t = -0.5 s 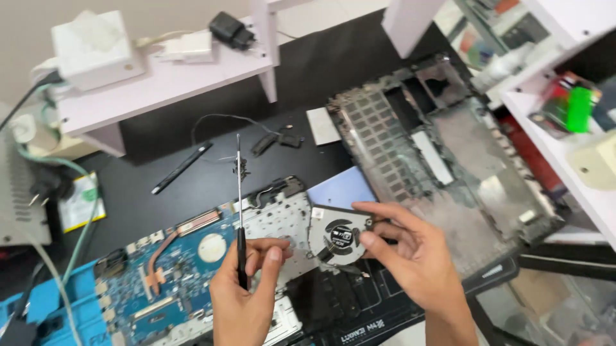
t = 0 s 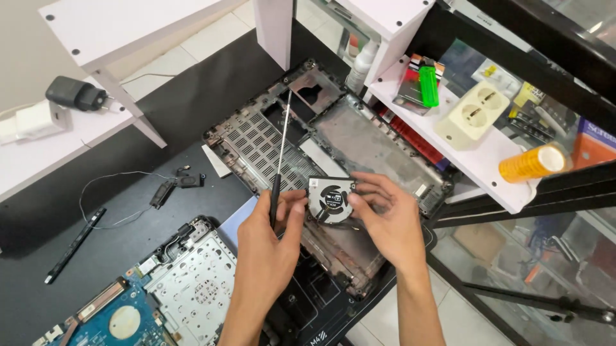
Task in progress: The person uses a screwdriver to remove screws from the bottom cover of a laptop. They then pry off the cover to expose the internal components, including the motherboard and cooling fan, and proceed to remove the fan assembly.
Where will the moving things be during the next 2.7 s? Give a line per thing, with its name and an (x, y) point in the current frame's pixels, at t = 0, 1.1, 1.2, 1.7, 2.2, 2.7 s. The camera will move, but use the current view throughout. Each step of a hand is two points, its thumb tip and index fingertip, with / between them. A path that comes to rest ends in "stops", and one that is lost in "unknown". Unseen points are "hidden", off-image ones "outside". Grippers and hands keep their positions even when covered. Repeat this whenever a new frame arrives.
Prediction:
black-handled screwdriver: (279, 168) outside outside outside outside outside
left hand: (299, 204)/(289, 214) outside outside outside outside outside
right hand: (347, 200)/(350, 176) (134, 327)/(123, 304) outside/(86, 308) outside/(98, 294) (142, 320)/(126, 249) (142, 326)/(112, 276)

